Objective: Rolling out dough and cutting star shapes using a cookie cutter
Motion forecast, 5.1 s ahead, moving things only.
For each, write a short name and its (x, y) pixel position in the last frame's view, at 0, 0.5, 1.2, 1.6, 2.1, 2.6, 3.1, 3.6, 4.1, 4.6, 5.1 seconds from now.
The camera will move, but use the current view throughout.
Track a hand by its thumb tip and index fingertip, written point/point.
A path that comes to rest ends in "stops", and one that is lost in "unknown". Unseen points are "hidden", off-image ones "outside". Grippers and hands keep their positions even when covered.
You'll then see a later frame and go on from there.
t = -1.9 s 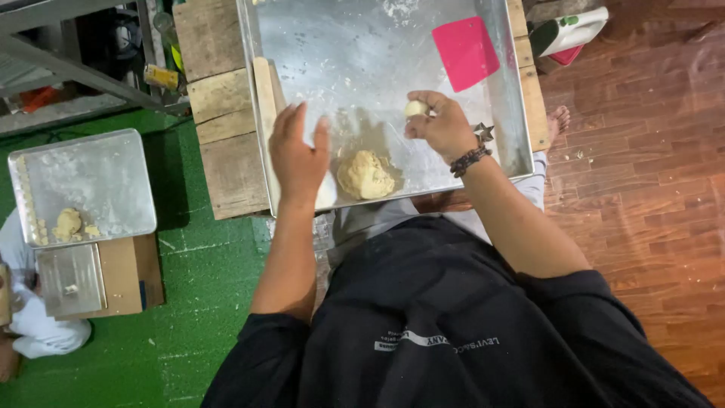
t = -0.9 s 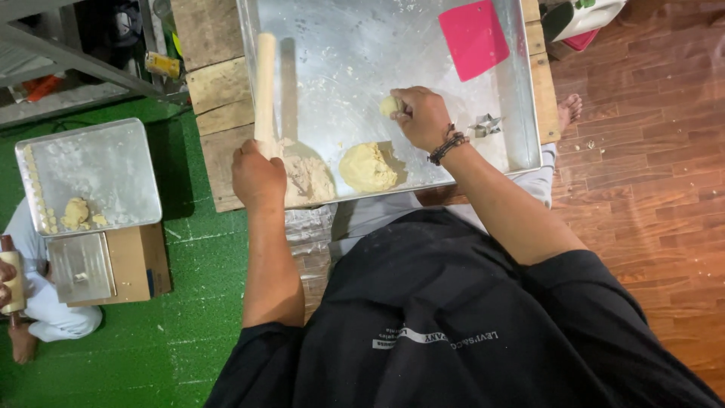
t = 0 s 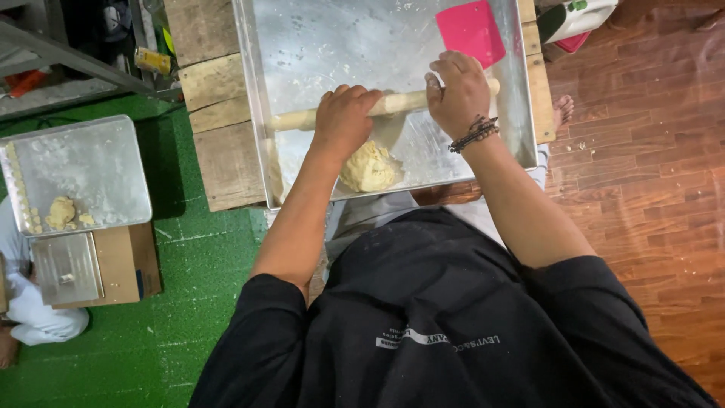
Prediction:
wooden rolling pin: (385, 105) (383, 114) (383, 121) (384, 113) (384, 102) (384, 117) (385, 127) (382, 104) (383, 105) (387, 115) (381, 99)
left hand: (363, 118)/(379, 97) (356, 89)/(345, 74) (362, 104)/(352, 76) (362, 92)/(350, 66) (358, 72)/(348, 53) (370, 101)/(357, 77) (372, 114)/(361, 86) (356, 74)/(346, 52) (363, 80)/(351, 64) (370, 99)/(356, 75) (355, 63)/(341, 46)
right hand: (434, 76)/(434, 67) (426, 87)/(425, 68) (421, 95)/(428, 67) (420, 86)/(428, 58) (417, 73)/(425, 45) (420, 95)/(427, 76) (419, 110)/(431, 82) (414, 74)/(420, 49) (386, 97)/(414, 61) (387, 129)/(416, 76) (390, 80)/(407, 51)

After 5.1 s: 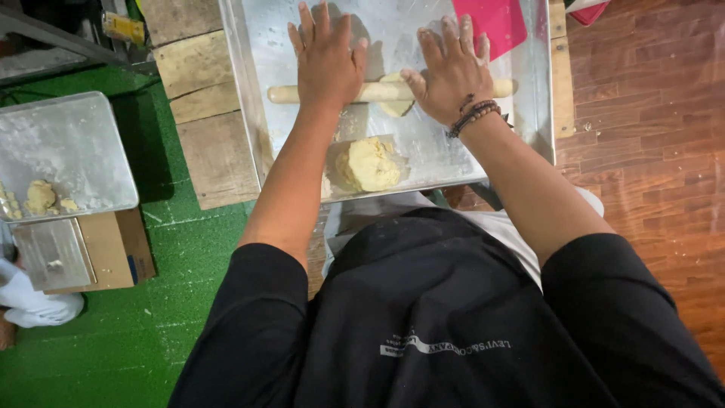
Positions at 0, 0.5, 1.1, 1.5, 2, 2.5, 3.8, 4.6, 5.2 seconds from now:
wooden rolling pin: (392, 91) (394, 104) (395, 116) (393, 91) (396, 110) (396, 122) (393, 121) (397, 106) (393, 108)
left hand: (361, 43)/(345, 20) (369, 76)/(357, 48) (377, 96)/(361, 61) (358, 38)/(344, 23) (371, 85)/(360, 53) (377, 107)/(371, 69) (374, 101)/(363, 62) (366, 70)/(349, 37) (374, 68)/(359, 31)
right hand: (404, 69)/(425, 31) (415, 88)/(427, 55) (414, 113)/(430, 69) (414, 60)/(431, 21) (420, 99)/(430, 61) (419, 136)/(430, 89) (416, 118)/(429, 78) (415, 76)/(438, 37) (423, 88)/(446, 55)

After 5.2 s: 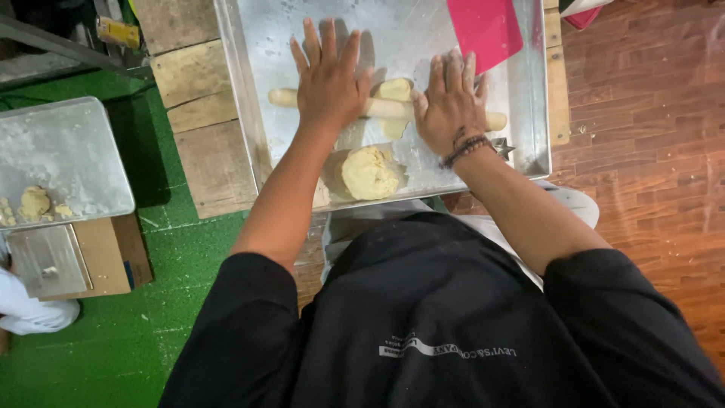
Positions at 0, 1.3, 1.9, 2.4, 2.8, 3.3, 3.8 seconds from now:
wooden rolling pin: (387, 109) (389, 93) (387, 88) (391, 106) (390, 92) (391, 90) (389, 100)
left hand: (368, 69)/(353, 32) (374, 57)/(360, 24) (365, 22)/(349, 2) (358, 83)/(337, 51) (350, 64)/(328, 37) (352, 63)/(329, 34) (362, 85)/(343, 56)
right hand: (417, 88)/(440, 56) (417, 86)/(446, 49) (420, 65)/(444, 29) (412, 80)/(424, 37) (404, 60)/(412, 14) (401, 57)/(408, 9) (411, 82)/(420, 41)

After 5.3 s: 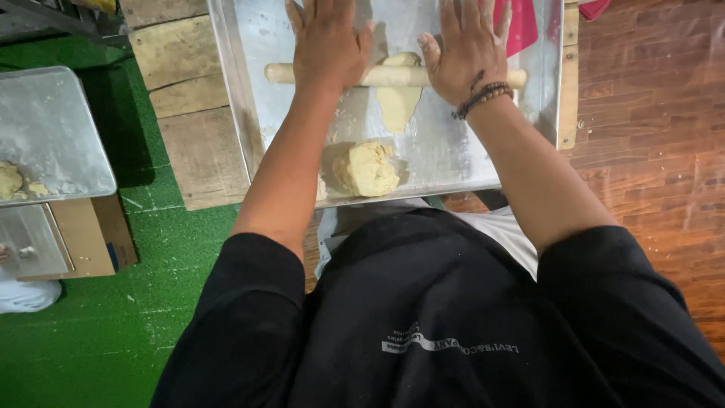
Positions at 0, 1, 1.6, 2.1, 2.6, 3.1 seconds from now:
wooden rolling pin: (395, 76) (395, 65) (394, 63) (393, 65) (393, 67) (393, 59)
left hand: (368, 24)/outside (358, 7)/outside (363, 12)/outside (360, 18)/outside (358, 31)/outside (356, 10)/outside
right hand: (423, 34)/outside (422, 14)/outside (415, 18)/outside unknown

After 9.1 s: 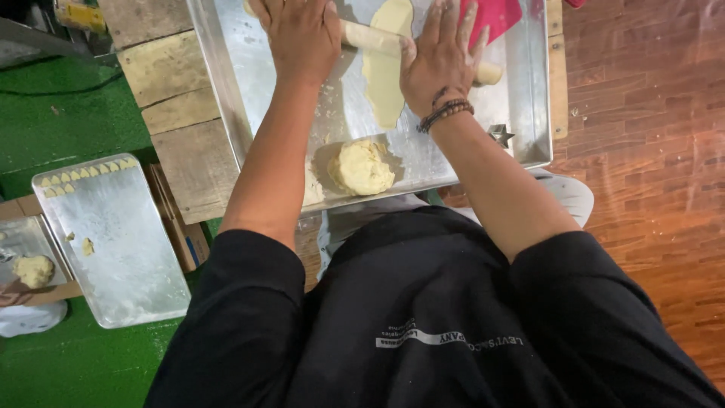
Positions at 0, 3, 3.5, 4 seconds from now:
wooden rolling pin: (374, 40) (366, 44) (377, 61) (381, 78)

